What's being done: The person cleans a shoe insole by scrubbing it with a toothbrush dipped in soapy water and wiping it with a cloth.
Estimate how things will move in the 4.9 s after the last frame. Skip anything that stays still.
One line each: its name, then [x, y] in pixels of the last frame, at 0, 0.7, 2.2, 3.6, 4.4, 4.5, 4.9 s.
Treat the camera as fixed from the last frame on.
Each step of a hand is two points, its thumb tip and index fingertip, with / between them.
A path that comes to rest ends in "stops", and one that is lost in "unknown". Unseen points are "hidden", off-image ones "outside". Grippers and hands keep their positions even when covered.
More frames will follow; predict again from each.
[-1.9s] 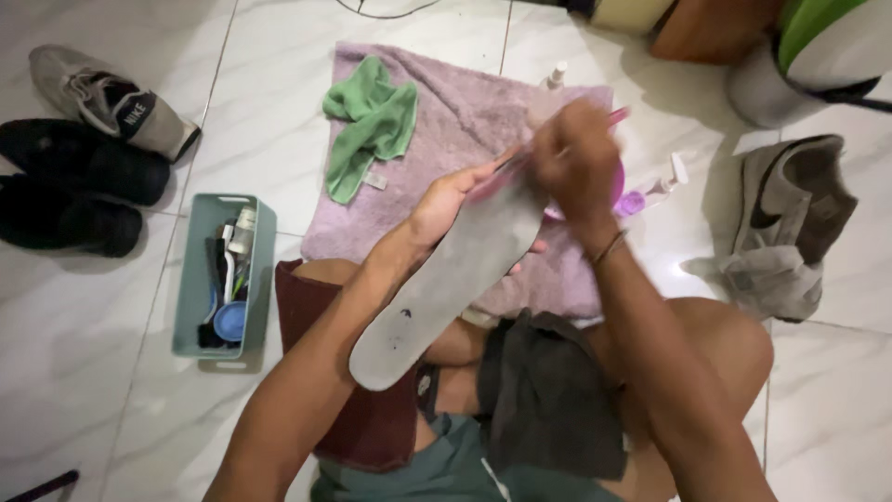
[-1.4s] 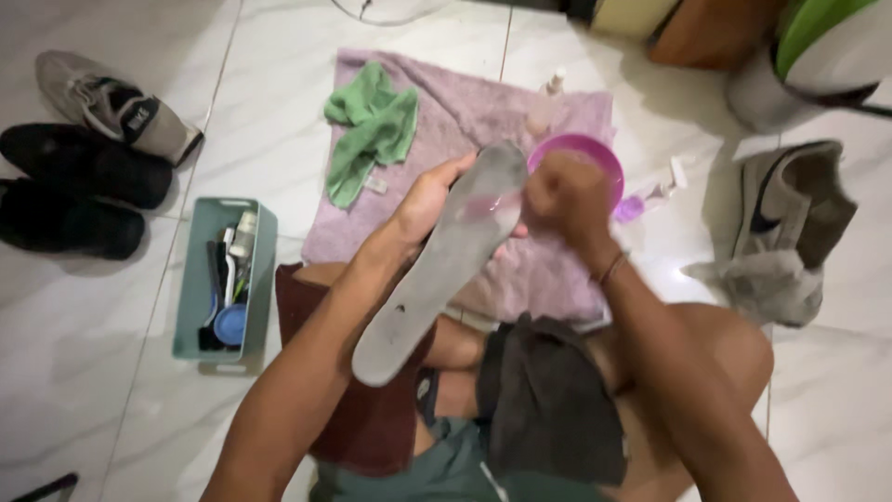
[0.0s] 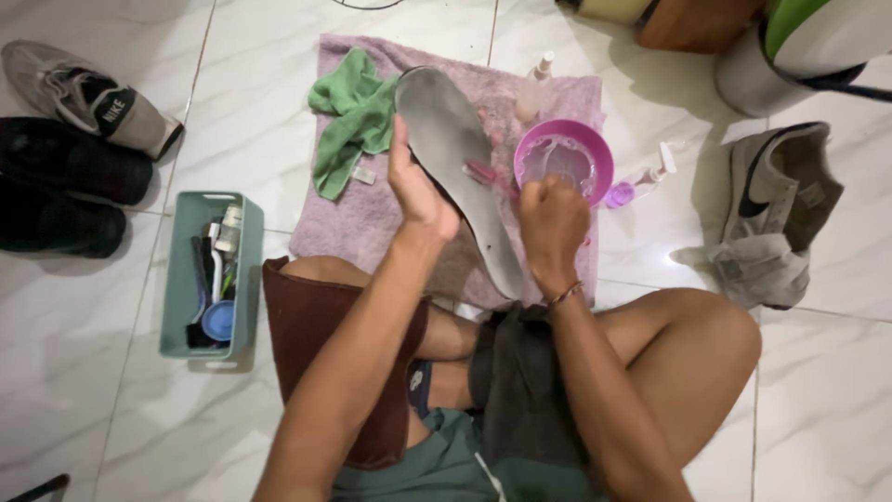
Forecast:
gray shoe insole: [461, 170] [452, 164] [458, 269] [451, 246] [442, 235] [444, 244] [446, 249]
pink toothbrush: [513, 192] [500, 184] [542, 137] [566, 199] [590, 228] [552, 218] [530, 185]
left hand: [392, 114]/[453, 93] [381, 130]/[445, 96] [468, 161]/[530, 182] [434, 152]/[487, 165] [439, 132]/[495, 167] [451, 135]/[502, 176] [463, 143]/[495, 205]
right hand: [536, 178]/[536, 197] [519, 169]/[520, 192] [556, 106]/[568, 118] [567, 194]/[576, 197] [588, 225]/[585, 218] [551, 215]/[564, 227] [548, 158]/[555, 182]

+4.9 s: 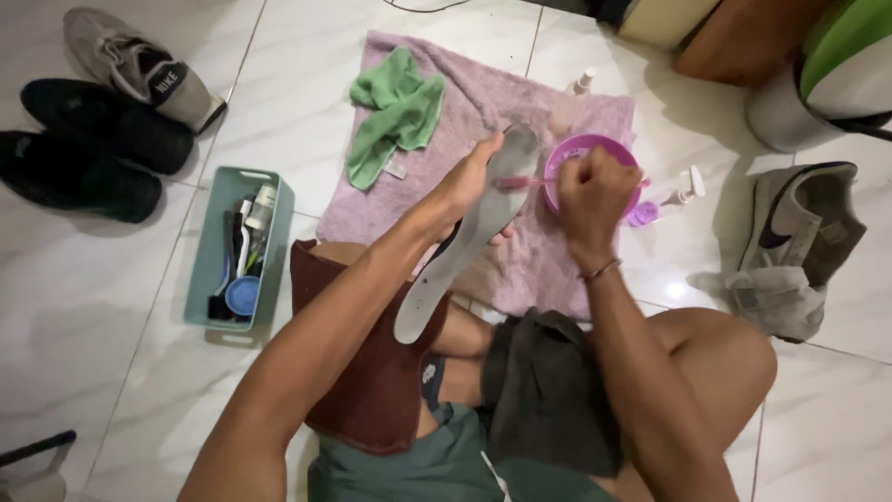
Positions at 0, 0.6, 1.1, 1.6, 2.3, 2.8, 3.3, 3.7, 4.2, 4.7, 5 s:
pink toothbrush: [555, 181] [530, 202] [533, 201] [520, 222] [578, 160] [552, 186] [549, 191] [543, 197] [548, 193] [550, 194] [569, 174]
left hand: [496, 133]/[519, 197] [494, 128]/[516, 183] [493, 124]/[513, 173] [501, 123]/[534, 143] [505, 137]/[525, 181] [494, 133]/[501, 191] [500, 136]/[503, 184] [503, 144]/[495, 200] [494, 128]/[504, 185] [488, 129]/[513, 169] [489, 139]/[527, 178]
right hand: [574, 156]/[580, 180] [542, 182]/[556, 201] [543, 175]/[556, 192] [533, 200]/[540, 222] [581, 156]/[580, 175] [565, 164]/[566, 178] [566, 168]/[569, 181] [559, 174]/[558, 189] [562, 172]/[563, 182] [568, 171]/[572, 189] [590, 154]/[587, 176]

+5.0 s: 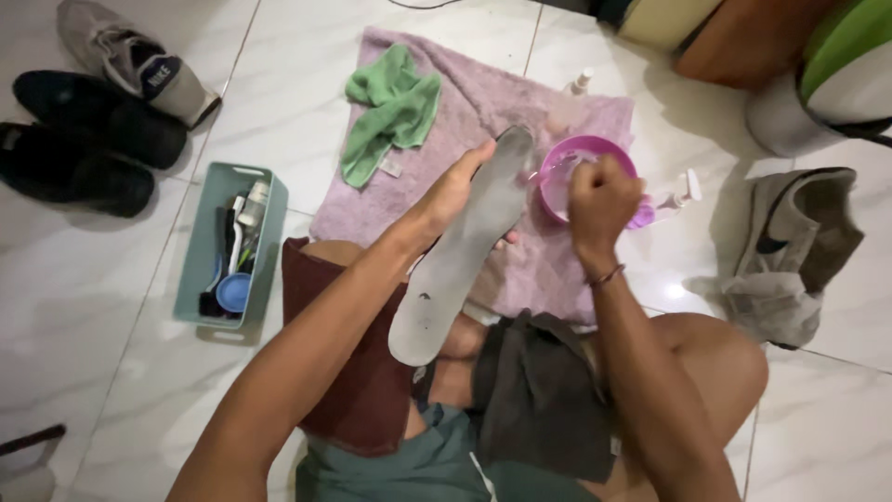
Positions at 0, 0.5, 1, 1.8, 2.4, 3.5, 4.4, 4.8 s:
gray shoe insole: [461, 247] [474, 236] [471, 235] [471, 243] [469, 242] [469, 244] [463, 220] [461, 231]
pink toothbrush: [567, 181] [560, 191] [545, 199] [553, 191] [569, 177] [536, 198] [566, 177] [524, 221]
left hand: [486, 145]/[524, 185] [480, 133]/[523, 165] [478, 138]/[523, 162] [476, 133]/[529, 176] [488, 128]/[532, 182] [493, 140]/[529, 188] [480, 124]/[506, 174] [486, 124]/[524, 162]
right hand: [588, 162]/[585, 184] [578, 170]/[574, 188] [558, 178]/[565, 185] [569, 171]/[573, 181] [596, 155]/[595, 182] [562, 176]/[563, 198] [586, 163]/[585, 185] [545, 201]/[555, 222]

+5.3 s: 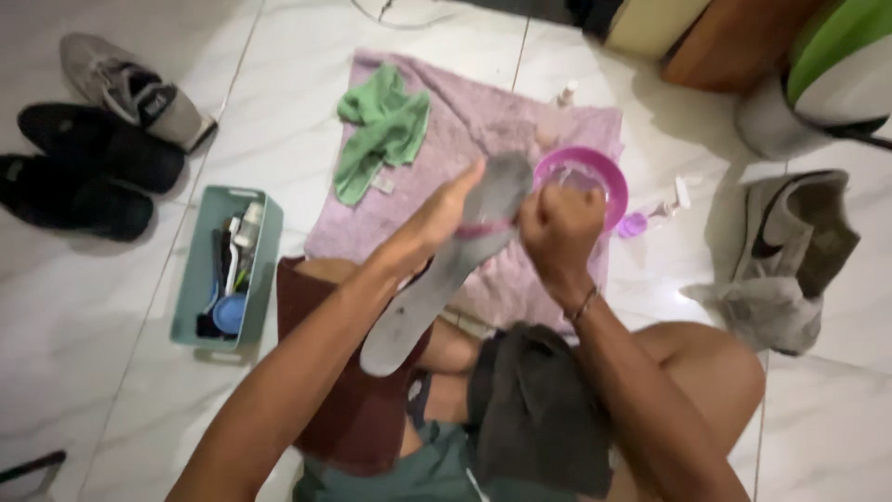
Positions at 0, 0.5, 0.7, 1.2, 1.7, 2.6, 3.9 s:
gray shoe insole: [449, 265] [451, 262] [454, 262] [454, 249] [453, 251] [461, 266] [462, 279]
pink toothbrush: [516, 222] [518, 215] [551, 183] [555, 184] [561, 184] [520, 214] [543, 192]
left hand: [477, 155]/[512, 183] [477, 160]/[509, 176] [481, 159]/[513, 193] [469, 152]/[494, 192] [465, 155]/[490, 204] [473, 156]/[528, 178] [504, 191]/[547, 235]
right hand: [537, 199]/[547, 222] [542, 191]/[549, 213] [572, 164]/[573, 189] [579, 165]/[576, 186] [579, 170]/[578, 194] [543, 189]/[551, 211] [561, 160]/[568, 171]

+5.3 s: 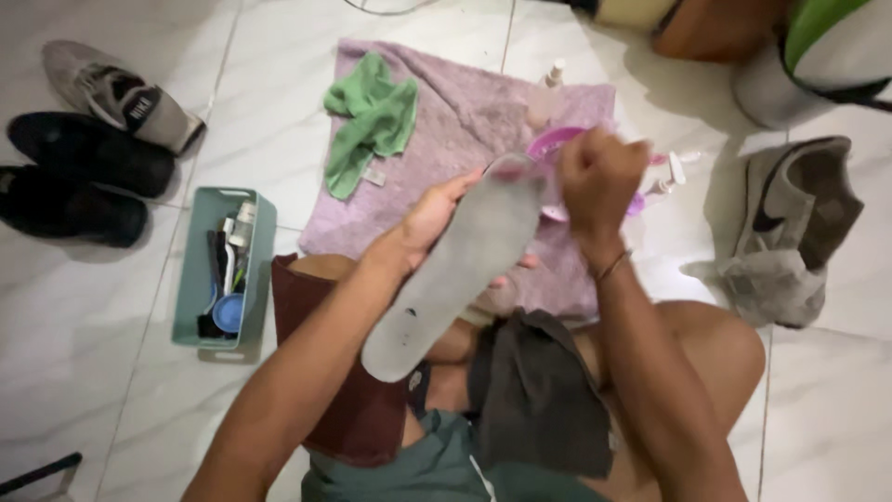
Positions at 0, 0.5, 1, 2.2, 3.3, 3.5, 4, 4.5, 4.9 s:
gray shoe insole: [457, 269] [459, 269] [465, 266] [450, 247] [454, 259] [460, 277] [470, 294] [468, 274] [477, 273]
pink toothbrush: [559, 169] [560, 174] [560, 167] [597, 166] [586, 212] [559, 170] [543, 175] [603, 167] [563, 160]
left hand: [482, 166]/[527, 205] [479, 167]/[526, 200] [479, 169]/[526, 200] [440, 159]/[503, 165] [447, 155]/[498, 171] [469, 170]/[523, 187] [486, 181]/[533, 188] [474, 160]/[518, 151] [466, 163]/[530, 195]
right hand: [572, 137]/[580, 168] [575, 147]/[580, 176] [580, 140]/[578, 170] [605, 186]/[609, 188] [574, 203]/[589, 219] [576, 147]/[574, 165] [558, 146]/[569, 164] [628, 146]/[621, 168] [584, 139]/[587, 161]

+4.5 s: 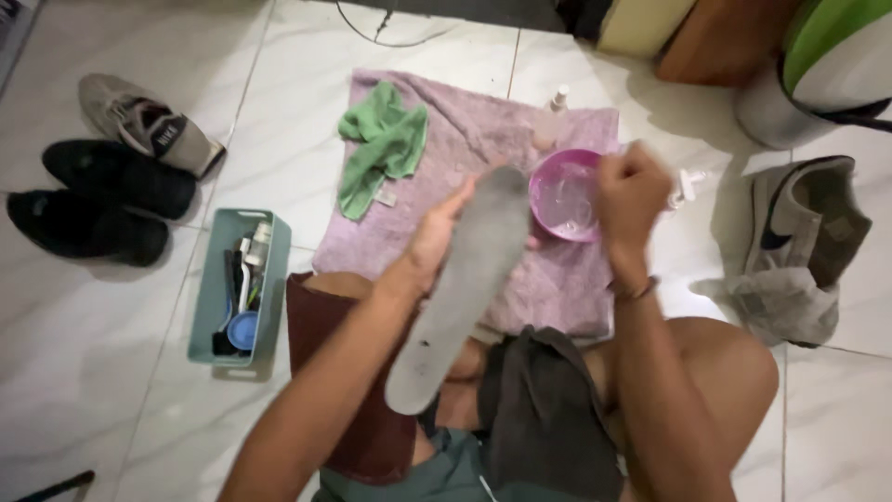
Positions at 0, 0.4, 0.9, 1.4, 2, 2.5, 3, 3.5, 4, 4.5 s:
gray shoe insole: [464, 289] [473, 287] [476, 290] [472, 290] [474, 288] [482, 283] stops
pink toothbrush: [595, 179] [555, 173] [538, 183] [520, 199] [550, 180] [545, 177] [534, 187] [530, 186] [526, 192] [520, 200]
left hand: [466, 177]/[509, 167] [459, 180]/[523, 209] [462, 181]/[526, 207] [454, 179]/[507, 174] [454, 179]/[521, 198] [470, 185]/[507, 168] [489, 188]/[516, 169] [500, 204]/[513, 165] [498, 205]/[509, 159] [492, 204]/[504, 174]
right hand: [618, 157]/[613, 179] [575, 153]/[578, 174] [551, 167]/[553, 181] [538, 174]/[549, 195] [572, 161]/[573, 183] [564, 163]/[564, 184] [555, 169]/[558, 187] [556, 171]/[557, 188] [550, 177]/[553, 198] [541, 183]/[548, 204]

